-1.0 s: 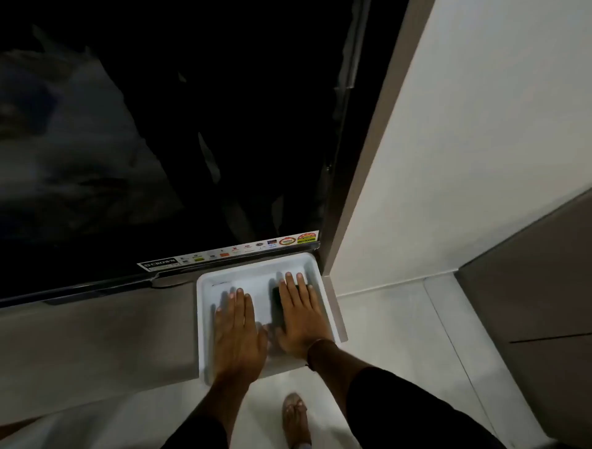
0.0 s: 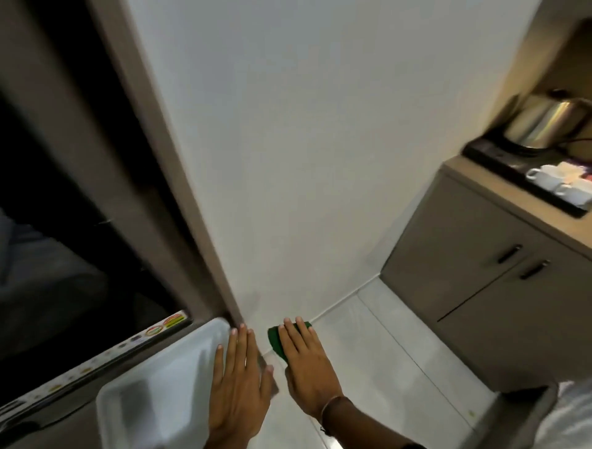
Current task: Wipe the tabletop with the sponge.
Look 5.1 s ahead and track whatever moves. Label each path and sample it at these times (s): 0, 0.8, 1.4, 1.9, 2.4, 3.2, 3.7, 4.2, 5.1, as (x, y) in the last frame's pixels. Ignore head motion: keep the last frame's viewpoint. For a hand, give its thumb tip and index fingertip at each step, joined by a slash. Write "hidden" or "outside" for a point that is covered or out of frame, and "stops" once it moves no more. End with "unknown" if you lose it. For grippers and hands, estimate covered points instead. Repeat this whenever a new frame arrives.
green sponge: (286, 337) outside outside outside outside outside outside outside outside
left hand: (271, 360)/(251, 342) (569, 261)/(556, 234) outside outside stops
right hand: (286, 359)/(284, 323) outside outside outside outside outside outside outside outside

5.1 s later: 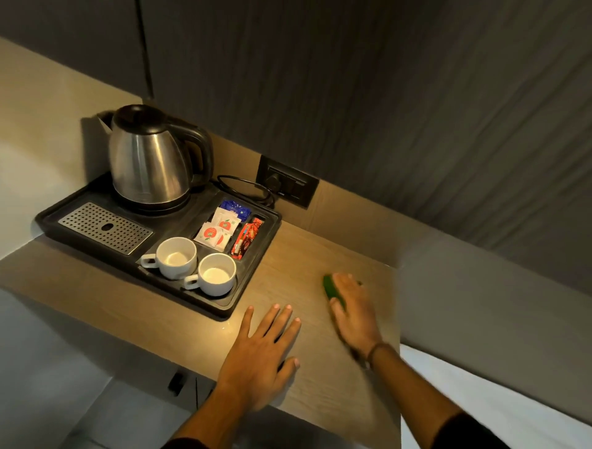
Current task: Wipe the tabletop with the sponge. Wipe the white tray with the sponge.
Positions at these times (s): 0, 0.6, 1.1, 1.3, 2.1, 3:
green sponge: (338, 289) (342, 371) (343, 359) (308, 399) hidden hidden
left hand: (299, 356)/(299, 316) (297, 357)/(297, 317) (277, 382)/(272, 333) outside/(208, 391) unknown
right hand: (331, 308)/(330, 281) (339, 378)/(341, 341) (333, 368)/(340, 338) (297, 419)/(300, 379) unknown

